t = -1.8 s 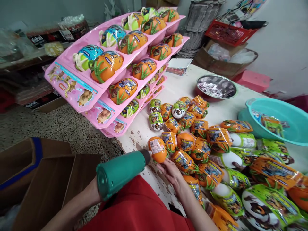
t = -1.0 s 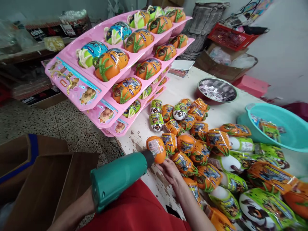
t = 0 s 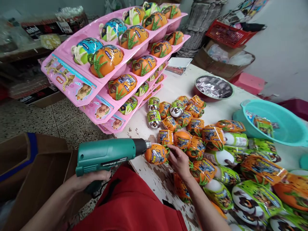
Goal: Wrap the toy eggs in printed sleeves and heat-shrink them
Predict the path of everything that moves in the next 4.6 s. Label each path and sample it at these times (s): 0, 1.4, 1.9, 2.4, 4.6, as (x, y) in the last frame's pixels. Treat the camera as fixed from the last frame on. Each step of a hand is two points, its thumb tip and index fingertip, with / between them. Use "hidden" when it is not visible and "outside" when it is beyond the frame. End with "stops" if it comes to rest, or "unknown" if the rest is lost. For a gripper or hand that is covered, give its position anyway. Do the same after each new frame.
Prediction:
green heat gun: hidden (124, 161) (142, 140) (137, 146) (129, 150)
orange toy egg: (157, 154) (156, 130) stops
right hand: (169, 151)/(167, 147) (156, 150)/(157, 149) (167, 150)/(167, 143) (178, 144)/(178, 142) (181, 142)/(177, 137)

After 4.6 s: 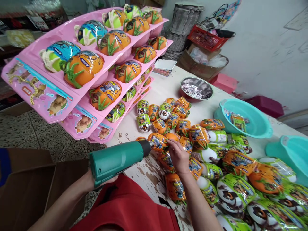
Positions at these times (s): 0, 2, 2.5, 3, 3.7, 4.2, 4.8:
green heat gun: (118, 160) (120, 143) (123, 147) (122, 146) (120, 140) (123, 134) (127, 136)
white egg with green sleeve: (144, 123) (151, 123) (162, 126) (161, 126) (152, 125) (150, 119) (150, 119)
white egg with green sleeve: (165, 111) (165, 111) (165, 111) (165, 111) (165, 111) (165, 110) (162, 125)
left hand: (117, 177)/(117, 172) (122, 153)/(123, 150) (124, 158)/(125, 158) (123, 160)/(122, 161) (123, 151)/(125, 150) (127, 145)/(128, 145) (132, 146)/(131, 147)
right hand: (169, 146)/(166, 141) (157, 129)/(157, 128) (162, 137)/(163, 137) (169, 135)/(169, 132) (159, 133)/(158, 130) (169, 116)/(172, 113) (169, 128)/(169, 125)

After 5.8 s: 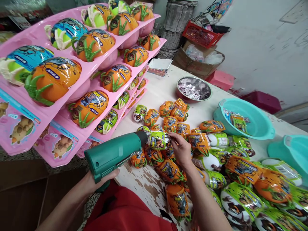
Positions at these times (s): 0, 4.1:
white egg with green sleeve: (159, 140) (147, 138)
orange toy egg: (151, 117) (161, 137)

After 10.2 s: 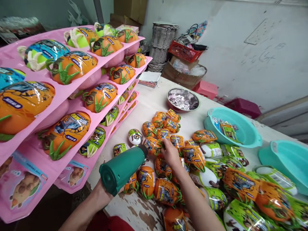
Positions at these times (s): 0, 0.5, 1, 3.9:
green heat gun: (123, 168) (106, 171) (113, 193) (112, 197)
orange toy egg: (153, 146) (167, 159) (164, 164) (117, 145)
orange toy egg: (164, 135) (164, 135) (164, 135) (159, 159)
left hand: (125, 182)/(122, 174) (111, 191)/(116, 188) (112, 219)/(110, 216) (111, 224)/(109, 217)
right hand: (164, 149)/(161, 144) (172, 161)/(172, 155) (166, 172)/(168, 167) (173, 164)/(170, 159)

